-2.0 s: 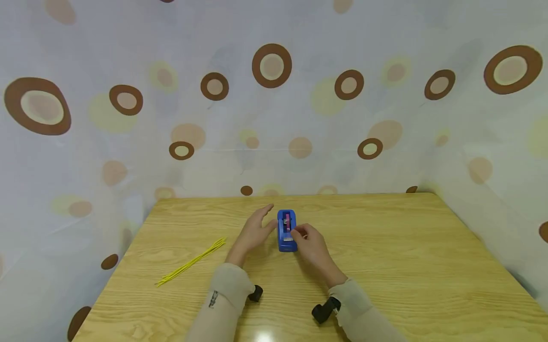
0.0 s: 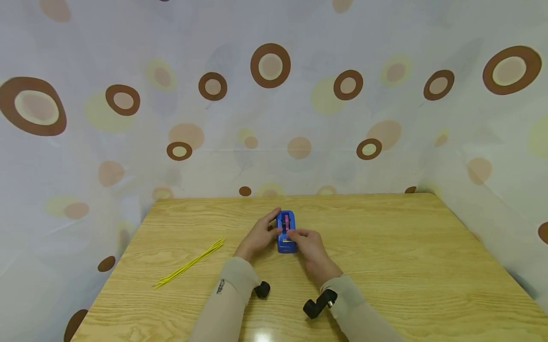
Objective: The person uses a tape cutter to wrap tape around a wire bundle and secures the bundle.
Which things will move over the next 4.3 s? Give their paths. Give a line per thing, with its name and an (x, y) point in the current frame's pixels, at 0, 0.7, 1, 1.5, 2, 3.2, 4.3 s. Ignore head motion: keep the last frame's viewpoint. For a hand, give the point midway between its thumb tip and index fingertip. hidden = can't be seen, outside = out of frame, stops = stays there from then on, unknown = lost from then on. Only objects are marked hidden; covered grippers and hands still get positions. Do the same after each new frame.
clear adhesive tape strip: (287, 236) (286, 237) (287, 239) (287, 242) (287, 246) (288, 252) (289, 254)
right hand: (294, 231) (294, 236) (295, 241) (294, 246) (294, 250) (295, 260) (297, 267)

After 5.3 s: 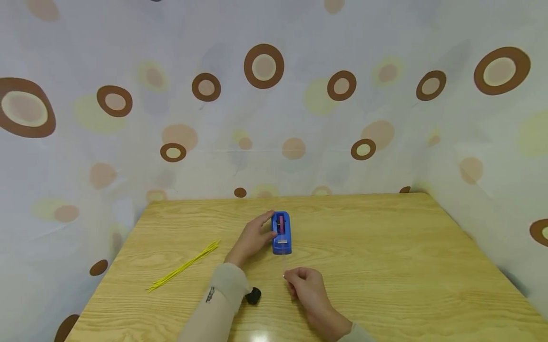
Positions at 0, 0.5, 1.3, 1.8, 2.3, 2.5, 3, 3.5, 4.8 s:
left hand: (281, 219) (281, 218) (277, 217) (269, 218) (257, 219) (253, 220) (242, 224) (229, 226) (210, 235)

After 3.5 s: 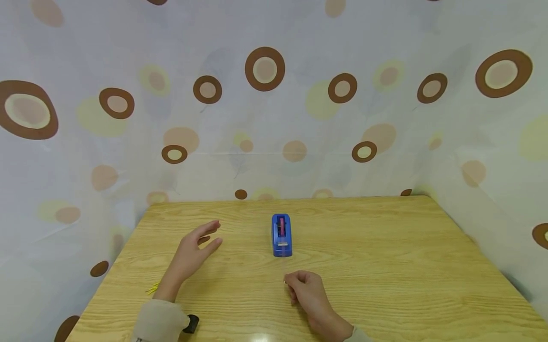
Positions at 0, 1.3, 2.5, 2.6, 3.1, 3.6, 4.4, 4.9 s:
yellow wire bundle: (154, 288) (154, 288) (154, 288) (154, 288) (154, 288) (185, 268) (182, 265) (180, 261)
left hand: (229, 228) (210, 237) (200, 252) (200, 254) (199, 258) stops

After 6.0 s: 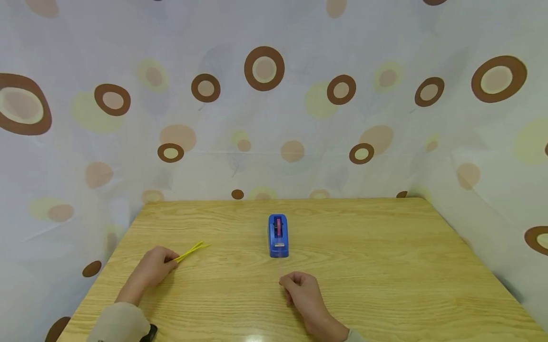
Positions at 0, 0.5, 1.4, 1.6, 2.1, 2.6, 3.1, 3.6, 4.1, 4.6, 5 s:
yellow wire bundle: (175, 261) (177, 257) (191, 254) (194, 255) (198, 256) (205, 259) (212, 263) (217, 263) (221, 266) (227, 267) (232, 267)
left hand: (189, 258) (190, 254) (203, 253) (207, 253) (210, 255) (217, 258) (223, 260) (228, 261) (233, 262) (237, 264) (244, 264)

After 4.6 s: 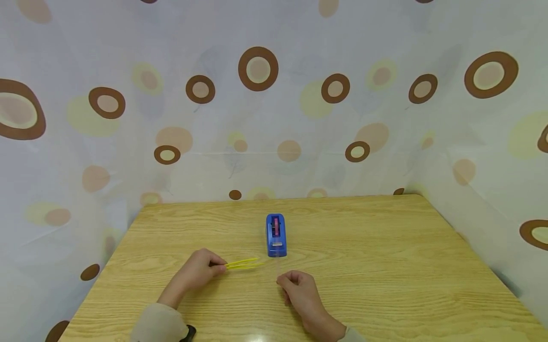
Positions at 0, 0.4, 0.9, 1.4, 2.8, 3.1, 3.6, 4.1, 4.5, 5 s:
yellow wire bundle: (225, 267) (230, 267) (239, 267) (246, 268) (262, 267) (265, 268) (269, 269) (273, 271) stops
left hand: (235, 264) (242, 263) (250, 264) (256, 264) (270, 265) (273, 266) (276, 267) (279, 269) (281, 270) (282, 272)

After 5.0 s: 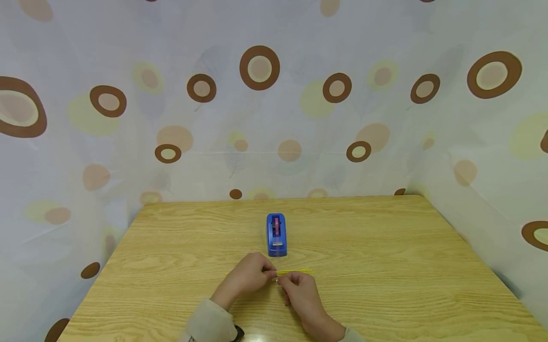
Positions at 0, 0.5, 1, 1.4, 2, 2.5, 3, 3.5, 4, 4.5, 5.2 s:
right hand: (283, 276) (284, 277) (284, 276) (285, 276) (284, 275) (285, 274) (285, 274) (284, 277) (288, 274) (290, 262) (290, 236)

